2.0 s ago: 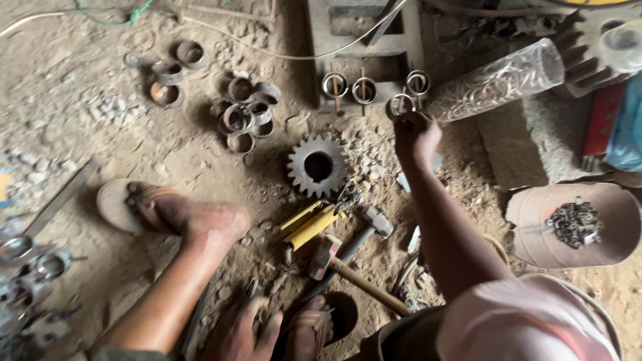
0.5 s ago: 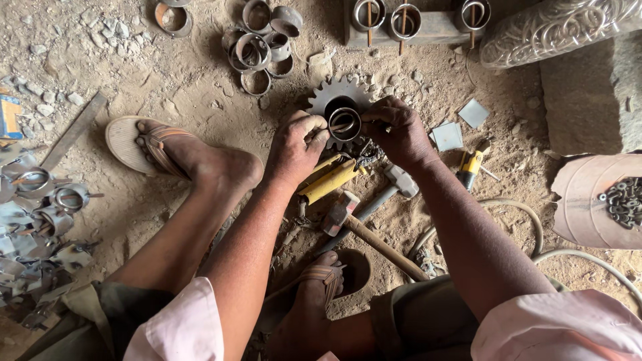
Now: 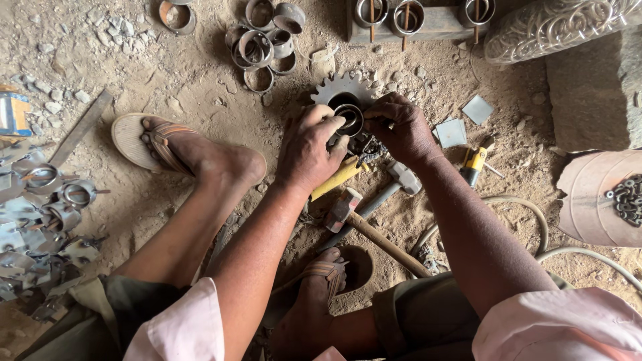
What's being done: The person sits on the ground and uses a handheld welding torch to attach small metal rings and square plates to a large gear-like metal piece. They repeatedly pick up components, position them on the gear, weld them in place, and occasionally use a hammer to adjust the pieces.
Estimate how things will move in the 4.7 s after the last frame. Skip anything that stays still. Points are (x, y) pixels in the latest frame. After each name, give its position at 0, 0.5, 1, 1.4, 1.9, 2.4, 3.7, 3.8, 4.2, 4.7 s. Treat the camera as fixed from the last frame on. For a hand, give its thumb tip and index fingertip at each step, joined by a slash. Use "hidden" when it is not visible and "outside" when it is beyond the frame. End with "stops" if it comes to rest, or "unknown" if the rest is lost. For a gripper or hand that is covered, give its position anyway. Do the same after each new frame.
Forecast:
metal ring with pin: (347, 120) (353, 114) (348, 106) (346, 104) (348, 106) (348, 105) (345, 118) stops
yellow and black welding electrode holder: (473, 166) (477, 171) (502, 163) (451, 150) (442, 149) (435, 144) (404, 168) (359, 185) (326, 183) (324, 182)
left hand: (343, 136)/(338, 122) (341, 135)/(344, 138) (337, 133)/(343, 121) (325, 127)/(338, 126) (326, 133)/(346, 123) (336, 134)/(348, 127) (329, 183)/(327, 164) (307, 228)/(300, 206) (267, 303)/(261, 281) (268, 299)/(262, 279)
right hand: (365, 127)/(362, 115) (452, 182)/(488, 175) (484, 165)/(482, 132) (400, 176)/(453, 126) (394, 175)/(439, 127) (393, 174)/(435, 128) (379, 193)/(416, 142) (353, 201)/(368, 157) (342, 196)/(332, 159) (342, 199)/(333, 160)

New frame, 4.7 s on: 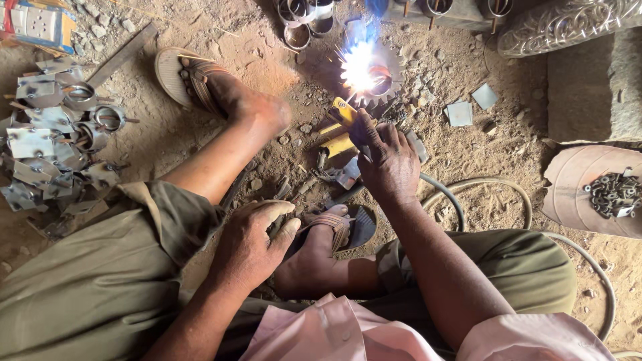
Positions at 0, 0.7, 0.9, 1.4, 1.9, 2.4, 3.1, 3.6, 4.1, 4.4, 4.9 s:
square metal plate: (459, 114) (459, 114) (459, 114) (459, 114) (453, 105) (381, 68) (364, 73) (364, 72) (363, 70) (373, 73) (373, 73)
yellow and black welding electrode holder: (353, 126) (356, 128) (389, 126) (477, 157) (477, 152) (477, 152) (477, 152) (477, 152) (477, 152) (477, 152) (478, 159)
left hand: (295, 222)/(290, 207) (298, 221)/(292, 205) (296, 219)/(290, 203) (300, 216)/(292, 202) (307, 198)/(300, 187) (357, 98)/(354, 50) (351, 88)/(355, 51) (351, 87)/(354, 49) (351, 86)/(353, 48) (318, 82)/(314, 42) (249, 182)/(238, 162)
right hand: (363, 153)/(362, 110) (364, 155)/(364, 110) (379, 142)/(400, 113) (451, 156)/(480, 164) (434, 112)/(460, 120) (386, 89)/(400, 55) (373, 92)/(379, 56) (374, 93)/(378, 57) (372, 93)/(380, 52) (426, 75)/(447, 43) (437, 168)/(488, 158)

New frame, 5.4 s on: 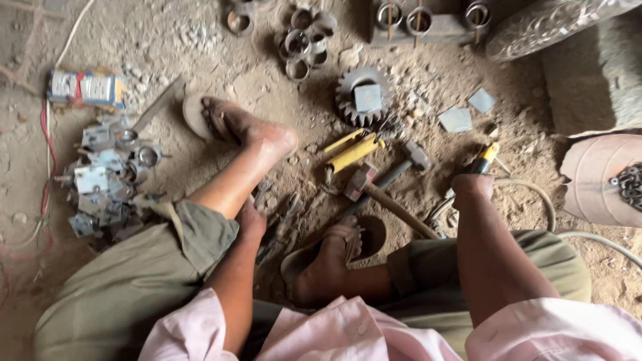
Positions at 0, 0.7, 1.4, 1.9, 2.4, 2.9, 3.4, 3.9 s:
yellow and black welding electrode holder: (481, 164) (487, 110) (406, 103) (403, 105) (402, 106) (390, 129) (350, 133) (350, 134)
flat steel chisel: hidden (311, 128) (338, 65) (343, 62) (346, 61) (352, 40) (367, 37) (366, 38)
left hand: (264, 207)/(246, 186) (324, 127)/(316, 120) (356, 70)/(346, 51) (365, 70)/(356, 50) (367, 71)/(360, 48) (372, 53)/(368, 39) (383, 52)/(381, 29) (385, 50)/(381, 37)
right hand: (460, 179)/(479, 181) (485, 125)/(495, 102) (382, 139)/(427, 94) (379, 141)/(423, 95) (380, 143)/(422, 98) (384, 154)/(403, 115) (356, 159)/(357, 118) (358, 158)/(358, 120)

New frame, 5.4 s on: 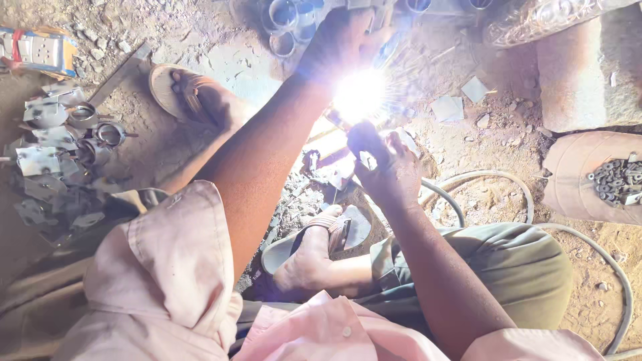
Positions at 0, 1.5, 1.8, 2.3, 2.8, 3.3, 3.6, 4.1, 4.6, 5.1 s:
yellow and black welding electrode holder: (359, 135) (393, 82) (389, 80) (391, 80) (485, 110) (476, 141) (477, 153) stops
flat steel chisel: (369, 12) (315, 33) (318, 30) (319, 29) (323, 31) hidden hidden hidden hidden hidden
metal pliers: hidden hidden hidden hidden hidden (272, 184) (272, 184) (284, 180) (330, 148) (339, 141)
left hand: (382, 39)/(388, 22) (347, 54)/(341, 25) (347, 55)/(340, 31) (348, 51)/(334, 48) (346, 53)/(338, 45) (265, 182)/(261, 172) (268, 196)/(246, 175) (286, 196)/(287, 188) (333, 165)/(330, 159) (344, 158)/(340, 155)
right hand: (360, 160)/(364, 121) (377, 114)/(412, 65) (379, 116)/(407, 72) (380, 117)/(402, 71) (454, 125)/(481, 122) (470, 139)/(495, 132) (498, 191)/(522, 176) (479, 188)/(487, 177) (468, 189)/(468, 183) (467, 190)/(468, 182)

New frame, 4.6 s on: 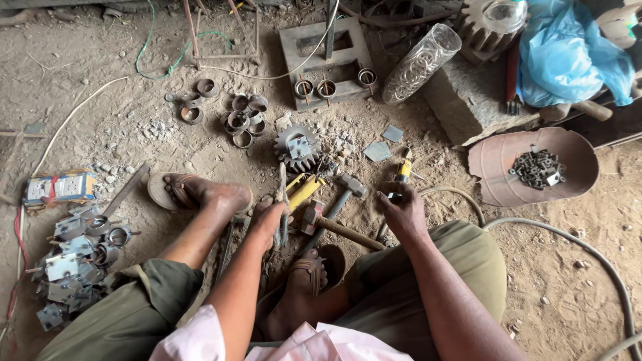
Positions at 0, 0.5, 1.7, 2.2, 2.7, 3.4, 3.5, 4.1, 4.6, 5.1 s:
metal ring with pin: (326, 89) (326, 89) (326, 89) (326, 89) (326, 89) (326, 89) (326, 89) (323, 91) (289, 133) (289, 148)
square metal plate: (299, 147) (299, 147) outside (124, 251) stops
metal pliers: (282, 201) (287, 193) outside (133, 309) (59, 332) (271, 258) (273, 261) (269, 264) (259, 252) hidden
left hand: (286, 211)/(285, 208) (292, 203)/(292, 203) outside (140, 329)/(141, 330) (67, 336)/(79, 339) (260, 272)/(255, 273) (259, 281)/(254, 280) (272, 280)/(262, 273) (264, 264)/(257, 255) (272, 177)/(263, 163)

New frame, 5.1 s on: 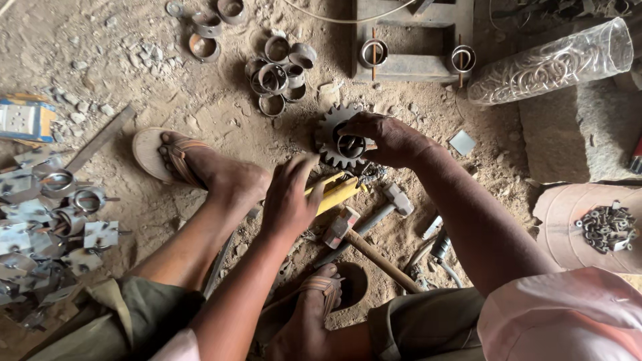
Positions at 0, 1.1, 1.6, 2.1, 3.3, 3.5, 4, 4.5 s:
metal ring with pin: (351, 143) (349, 150) (345, 144) (340, 134) (335, 133) stops
yellow and black welding electrode holder: (441, 244) (441, 244) (460, 209) (489, 206) (439, 185) (433, 182) (432, 179) (438, 183)
left hand: (322, 184)/(314, 160) (333, 160)/(332, 148) (349, 160)/(343, 135) stops
right hand: (360, 158)/(336, 131) (375, 154)/(377, 138) (438, 219)/(464, 216) (454, 196)/(454, 171) (388, 203)/(413, 165) (383, 199)/(416, 160) (393, 192)/(398, 170) (386, 198)/(420, 163)

